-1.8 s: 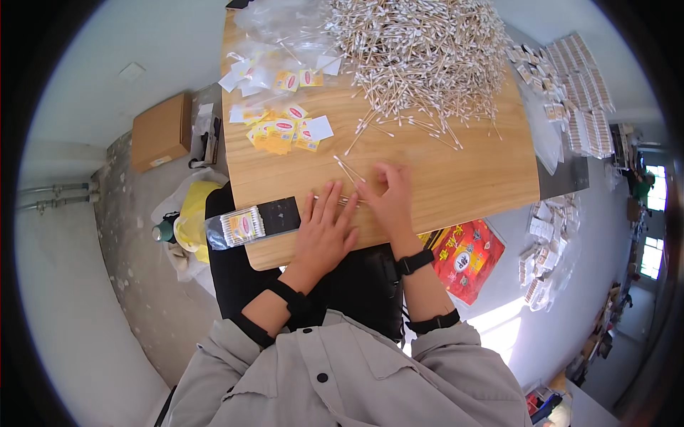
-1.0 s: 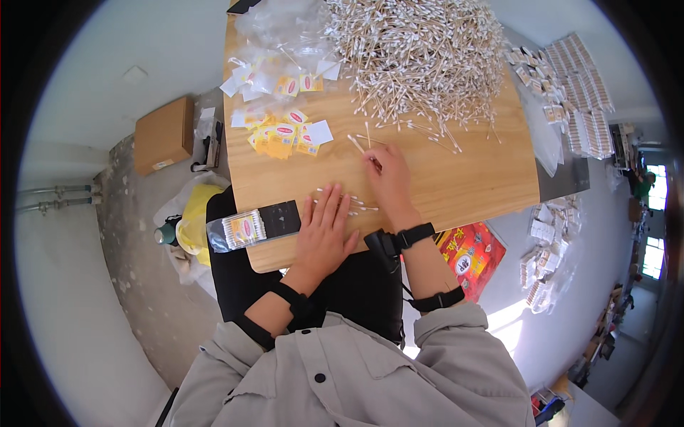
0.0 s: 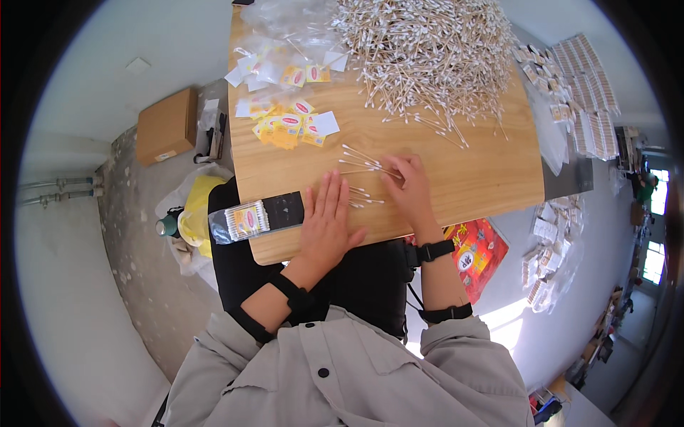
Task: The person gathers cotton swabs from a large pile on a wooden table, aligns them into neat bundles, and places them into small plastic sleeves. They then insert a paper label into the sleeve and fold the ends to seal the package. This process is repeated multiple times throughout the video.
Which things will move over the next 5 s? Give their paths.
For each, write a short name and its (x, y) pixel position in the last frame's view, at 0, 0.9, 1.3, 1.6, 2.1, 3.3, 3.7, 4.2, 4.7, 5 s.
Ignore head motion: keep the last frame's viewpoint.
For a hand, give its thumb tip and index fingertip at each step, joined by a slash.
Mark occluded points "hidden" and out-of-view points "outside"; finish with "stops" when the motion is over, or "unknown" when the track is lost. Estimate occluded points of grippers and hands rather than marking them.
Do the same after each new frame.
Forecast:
left hand: (364, 229)/(345, 179) (361, 220)/(336, 169) (353, 208)/(342, 167) (358, 212)/(346, 171) (361, 215)/(353, 177) (351, 220)/(311, 173) (349, 235)/(308, 185) (359, 236)/(333, 185) stops
right hand: (382, 174)/(383, 158) (370, 184)/(370, 179) (377, 184)/(377, 179) (376, 197)/(378, 187) (401, 203)/(403, 199) (390, 181)/(377, 162) (373, 185)/(363, 163) (380, 165)/(387, 148) (395, 163)/(399, 158) (430, 136)/(440, 126)

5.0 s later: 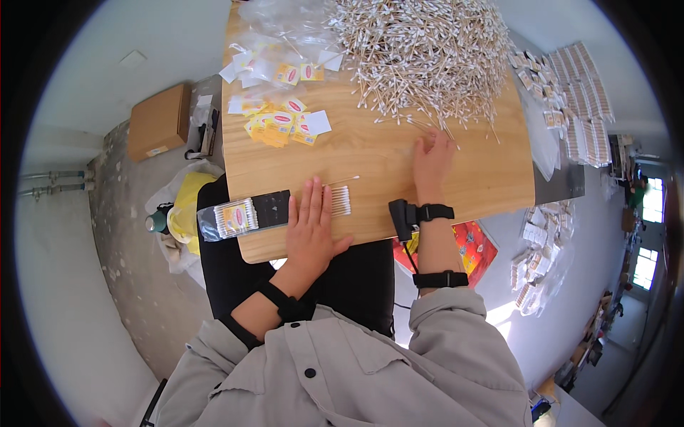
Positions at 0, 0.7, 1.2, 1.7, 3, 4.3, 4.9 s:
row of cotton swabs: (331, 201) (333, 202) (333, 200) (314, 201) (290, 204) (287, 207) (280, 207)
left hand: (349, 238)/(325, 186) (351, 239)/(327, 187) (352, 238)/(327, 186) (332, 236)/(301, 187) (320, 238)/(279, 192) (314, 239)/(279, 192) (214, 203)/(220, 206)
right hand: (422, 140)/(432, 129) (366, 160)/(368, 156) (366, 169)/(354, 157) (344, 176)/(337, 158) (308, 179)/(305, 154) (303, 179)/(298, 156) (297, 175)/(292, 156)

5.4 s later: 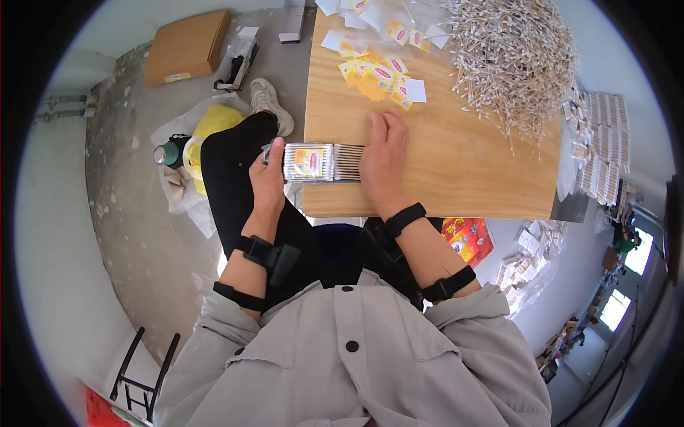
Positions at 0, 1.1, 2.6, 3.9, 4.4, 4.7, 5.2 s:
left hand: (276, 141)/(286, 150) (275, 139)/(285, 149) (279, 141)/(288, 152) (260, 150)/(270, 148) (304, 182)/(294, 157) (367, 189)/(372, 175) (416, 183)/(430, 143)
right hand: (373, 135)/(373, 114) (378, 138)/(384, 121) (328, 147)/(334, 123) (337, 142)/(346, 121) (458, 104)/(467, 96) (456, 129)/(457, 126) (474, 124)/(485, 119)

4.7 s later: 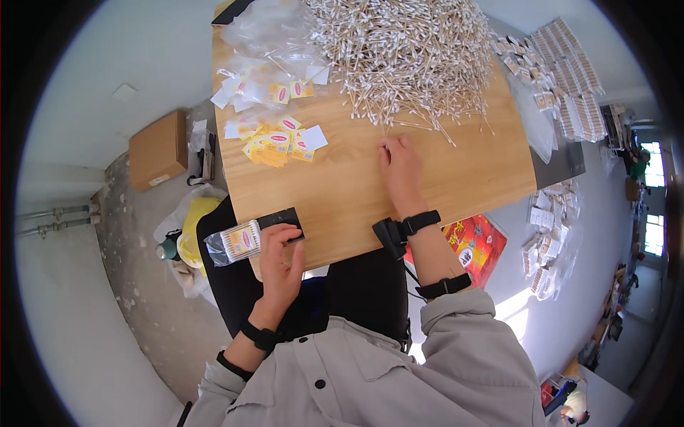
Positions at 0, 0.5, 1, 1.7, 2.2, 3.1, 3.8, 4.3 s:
row of cotton swabs: hidden (355, 181) (352, 206) (354, 208) (347, 196) (353, 199) (353, 200) (351, 194)
left hand: (300, 245)/(296, 233) (358, 220)/(350, 179) (355, 240)/(348, 201) (357, 240)/(350, 203) (360, 240)/(346, 195) (367, 243)/(347, 192) (364, 244)/(339, 186) (365, 242)/(337, 183)
right hand: (382, 150)/(381, 148) (397, 137)/(408, 125) (369, 159)/(369, 152) (351, 159)/(352, 153) (365, 184)/(360, 172) (369, 166)/(370, 162) (392, 160)/(393, 158) (362, 136)/(363, 129)

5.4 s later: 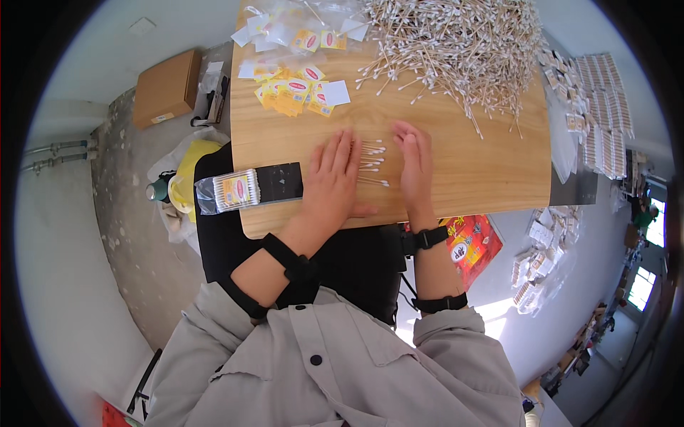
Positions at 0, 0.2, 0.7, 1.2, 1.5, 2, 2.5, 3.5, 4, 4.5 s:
row of cotton swabs: (366, 162) (364, 163) (362, 166) (368, 166) (364, 164) (365, 164) (364, 174) (360, 174) (359, 174) (318, 175)
left hand: (370, 212)/(357, 137) (365, 222)/(352, 148) (356, 216)/(335, 147) (377, 217)/(356, 150) (366, 219)/(346, 150) (371, 219)/(356, 154) (360, 210)/(340, 150) unknown
right hand: (408, 135)/(397, 125) (409, 153)/(399, 138) (385, 156)/(401, 137) (390, 150)/(388, 134) (387, 163)/(394, 147) (380, 167)/(384, 162) (416, 156)/(403, 139) (421, 111)/(425, 106) (370, 156)/(366, 150) (333, 159)/(330, 140)

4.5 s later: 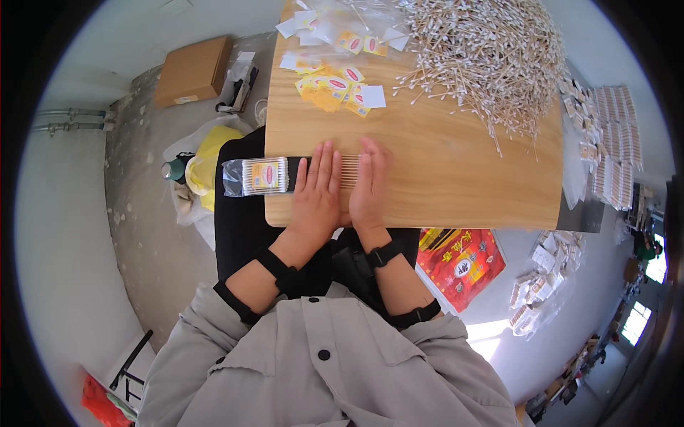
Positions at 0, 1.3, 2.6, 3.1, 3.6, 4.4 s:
clear plastic sleeve of swabs with yellow label: (261, 175) (261, 175) (273, 173) (276, 174) (277, 176) (271, 176)
row of cotton swabs: (345, 172) (327, 171) (316, 173) (311, 173) (301, 174) (298, 174)
left hand: (349, 198)/(336, 152) (349, 210)/(319, 154) (244, 157)/(255, 163) (247, 157)/(264, 162) (248, 158)/(261, 164) (276, 157)/(280, 144)
right hand: (364, 158)/(361, 140) (349, 151)/(351, 124) (337, 144)/(337, 124) (334, 143)/(334, 123) (317, 145)/(314, 122) (318, 145)/(317, 121)

